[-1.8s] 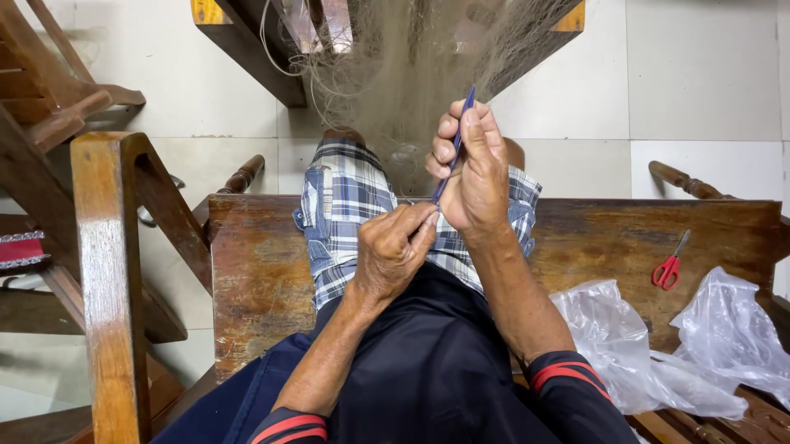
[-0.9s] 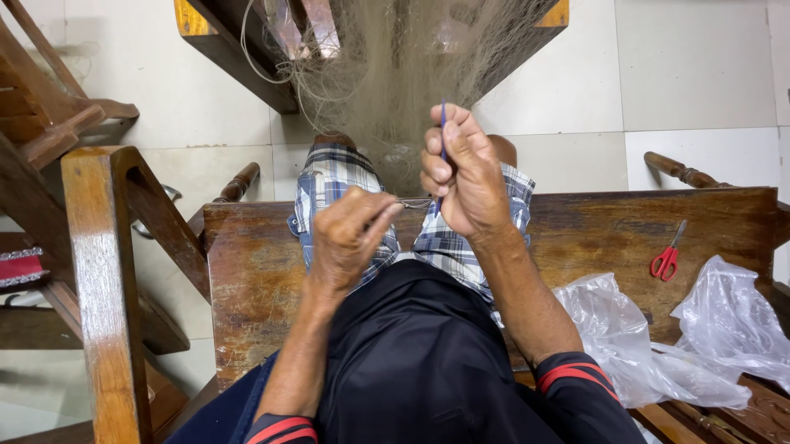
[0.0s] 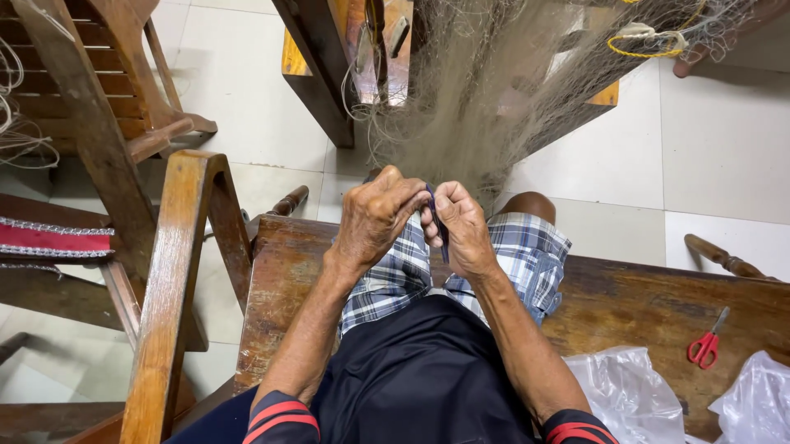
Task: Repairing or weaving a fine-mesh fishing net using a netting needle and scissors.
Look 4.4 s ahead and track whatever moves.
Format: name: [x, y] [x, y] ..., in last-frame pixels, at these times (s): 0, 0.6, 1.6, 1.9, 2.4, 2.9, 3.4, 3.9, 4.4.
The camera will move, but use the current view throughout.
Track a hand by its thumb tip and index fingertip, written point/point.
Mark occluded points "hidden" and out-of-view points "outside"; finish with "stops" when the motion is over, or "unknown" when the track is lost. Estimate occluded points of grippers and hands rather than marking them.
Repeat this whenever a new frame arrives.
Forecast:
blue plastic netting needle: [438, 221] [449, 236] [509, 189] [503, 196] [477, 238] [476, 257] [480, 262] [499, 241] [516, 205]
left hand: [426, 192]/[427, 188] [433, 206]/[435, 209] [474, 257]/[481, 253] [446, 236]/[453, 232] [468, 211]/[461, 210] [471, 217]/[470, 216] [470, 223]/[471, 223] [464, 231]/[467, 235] [486, 261]/[494, 253]
right hand: [439, 197]/[434, 200] [443, 221]/[443, 219] [526, 167]/[514, 159] [519, 169]/[504, 164] [485, 211]/[457, 200] [481, 231]/[467, 227] [479, 244]/[477, 242] [499, 233]/[495, 232] [530, 187]/[525, 178]

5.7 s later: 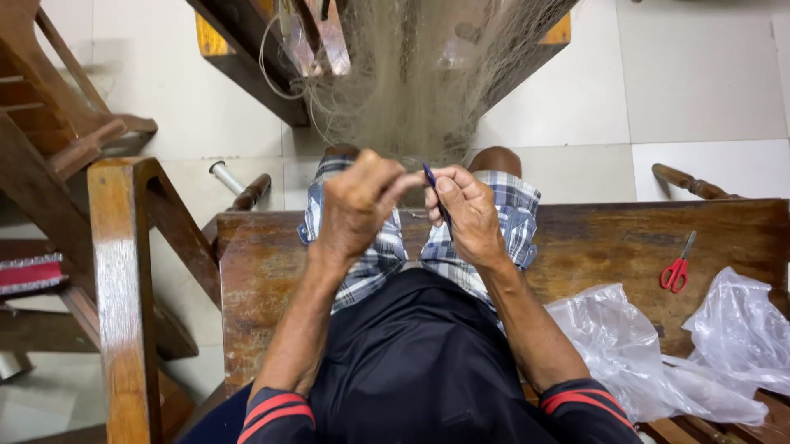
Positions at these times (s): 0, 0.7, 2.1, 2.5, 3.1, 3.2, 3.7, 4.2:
blue plastic netting needle: [439, 201] [446, 216] hidden hidden hidden hidden hidden [458, 209]
left hand: [414, 178]/[403, 178] [422, 177]/[399, 178] [469, 171]/[484, 143] [494, 166]/[485, 176] [509, 175]/[500, 181] [476, 150]/[485, 179] [436, 166]/[442, 180] [415, 164]/[421, 175]
right hand: [442, 181]/[422, 178] [448, 197]/[443, 197] unknown

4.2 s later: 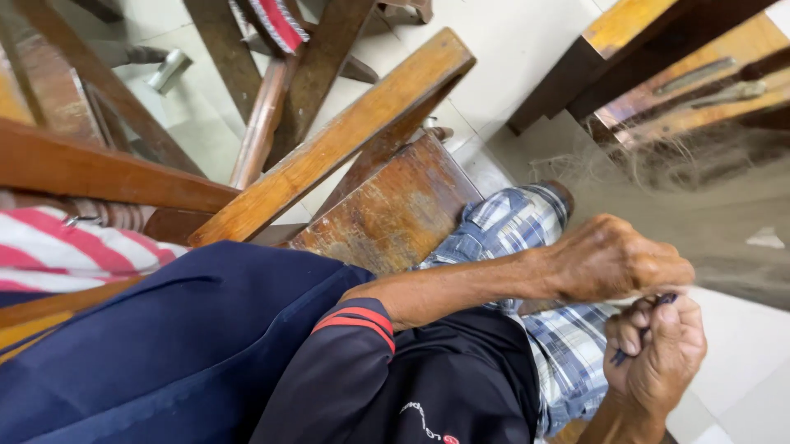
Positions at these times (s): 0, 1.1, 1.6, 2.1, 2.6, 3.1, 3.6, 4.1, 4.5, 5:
blue plastic netting needle: [644, 328] [651, 274] [624, 255] [675, 247] [729, 268] [735, 304] [715, 311] [618, 313] [608, 325] [613, 338]
left hand: [674, 270]/[662, 280] [626, 258]/[625, 251] [605, 247]/[607, 237] [607, 270]/[615, 260] [634, 293]/[652, 286] [642, 322]/[660, 321] [629, 268]/[641, 267] [670, 280]/[669, 275] [656, 293]/[649, 283] [658, 300]/[643, 296]
right hand: [668, 305]/[661, 311] [676, 257]/[665, 243] [645, 236]/[641, 247] [714, 233]/[712, 233] [751, 256]/[780, 254] [779, 306]/[785, 291] [757, 304]/[754, 288] [646, 296]/[629, 266] [634, 309]/[625, 299] [613, 322]/[617, 315]

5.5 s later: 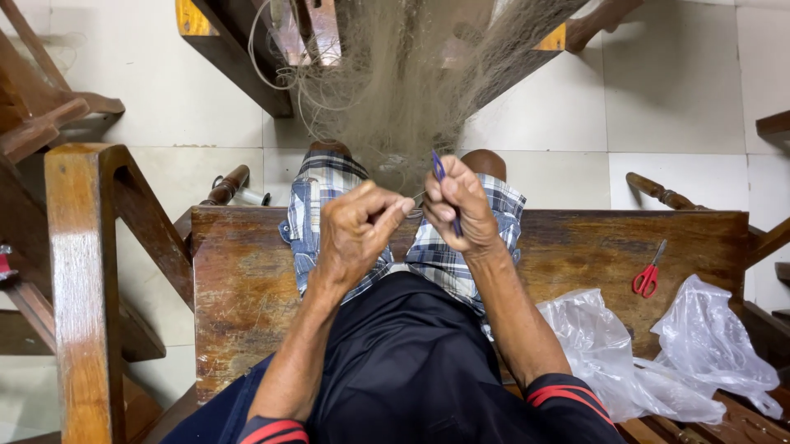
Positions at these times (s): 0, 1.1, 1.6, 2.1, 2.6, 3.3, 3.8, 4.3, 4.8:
blue plastic netting needle: [448, 195] [492, 169] [460, 209] [458, 213] [460, 219] [483, 154] [497, 153] [438, 163] [443, 185]
left hand: [410, 200]/[409, 210] [417, 204]/[418, 205] [442, 164]/[430, 166] [445, 174]/[418, 180] [448, 177]/[417, 188] [454, 223]/[462, 216] [445, 212]/[455, 209] [395, 150]/[377, 161] [430, 147]/[388, 157]
right hand: [444, 178]/[439, 176] [501, 140]/[490, 129] [462, 178]/[448, 168] [461, 191]/[456, 190] [455, 198]/[457, 199] [495, 131]/[482, 121] [514, 131]/[499, 123] [443, 145]/[441, 145] [444, 162]/[442, 164]

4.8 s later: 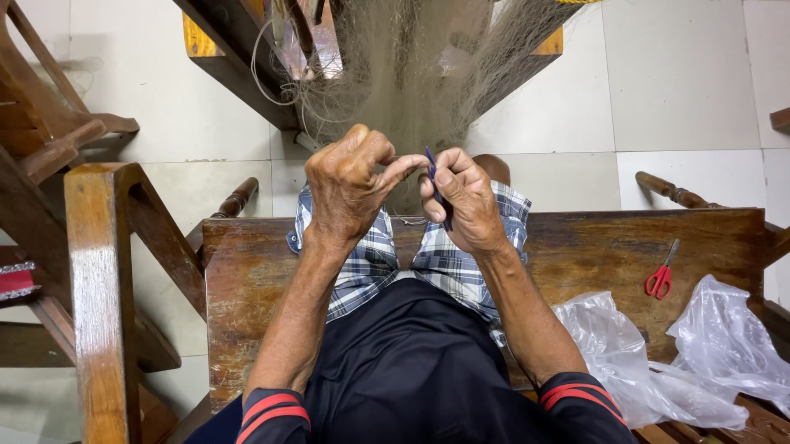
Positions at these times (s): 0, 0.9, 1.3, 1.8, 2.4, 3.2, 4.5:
blue plastic netting needle: [439, 192] [449, 165] [507, 132] [507, 139] [428, 189] [428, 185] [478, 152]
left hand: [422, 156]/[381, 167] [408, 172]/[388, 186] [455, 214]/[467, 205] [447, 198]/[456, 192] [414, 163]/[410, 157] [411, 165]/[405, 168] [450, 219]/[458, 215]
right hand: [439, 170]/[437, 171] [451, 147]/[444, 147] [520, 111]/[511, 98] [517, 117]/[504, 95] [431, 168]/[421, 161] [426, 184]/[430, 183] [491, 129]/[478, 119]

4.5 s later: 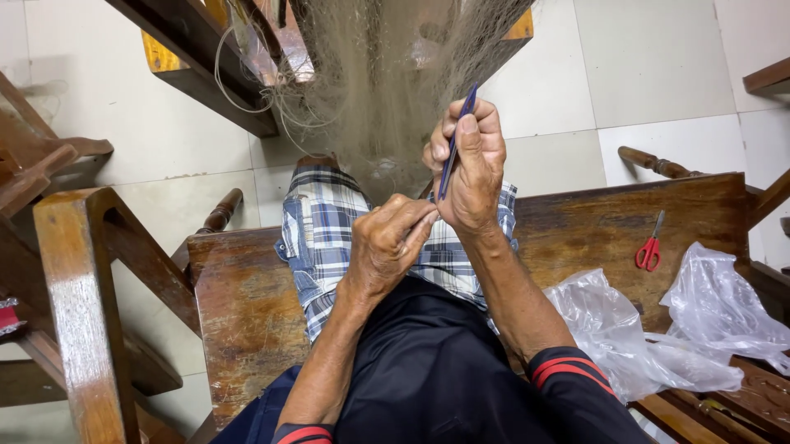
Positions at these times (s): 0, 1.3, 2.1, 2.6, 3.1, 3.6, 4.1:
blue plastic netting needle: [456, 143] [370, 194] [375, 207] [383, 178] [412, 143] [415, 152] [371, 214]
left hand: [435, 213]/[441, 208] [331, 160]/[287, 178] [344, 169]/[299, 197] [335, 195]/[329, 212] [399, 223]/[407, 217] [372, 201]/[380, 197] [337, 177]/[331, 181]
right hand: [466, 119]/[452, 110] [361, 182]/[357, 170] [362, 185]/[364, 184] [381, 155]/[377, 157] [418, 115]/[405, 101] [417, 126]/[404, 112] [360, 183]/[354, 179]

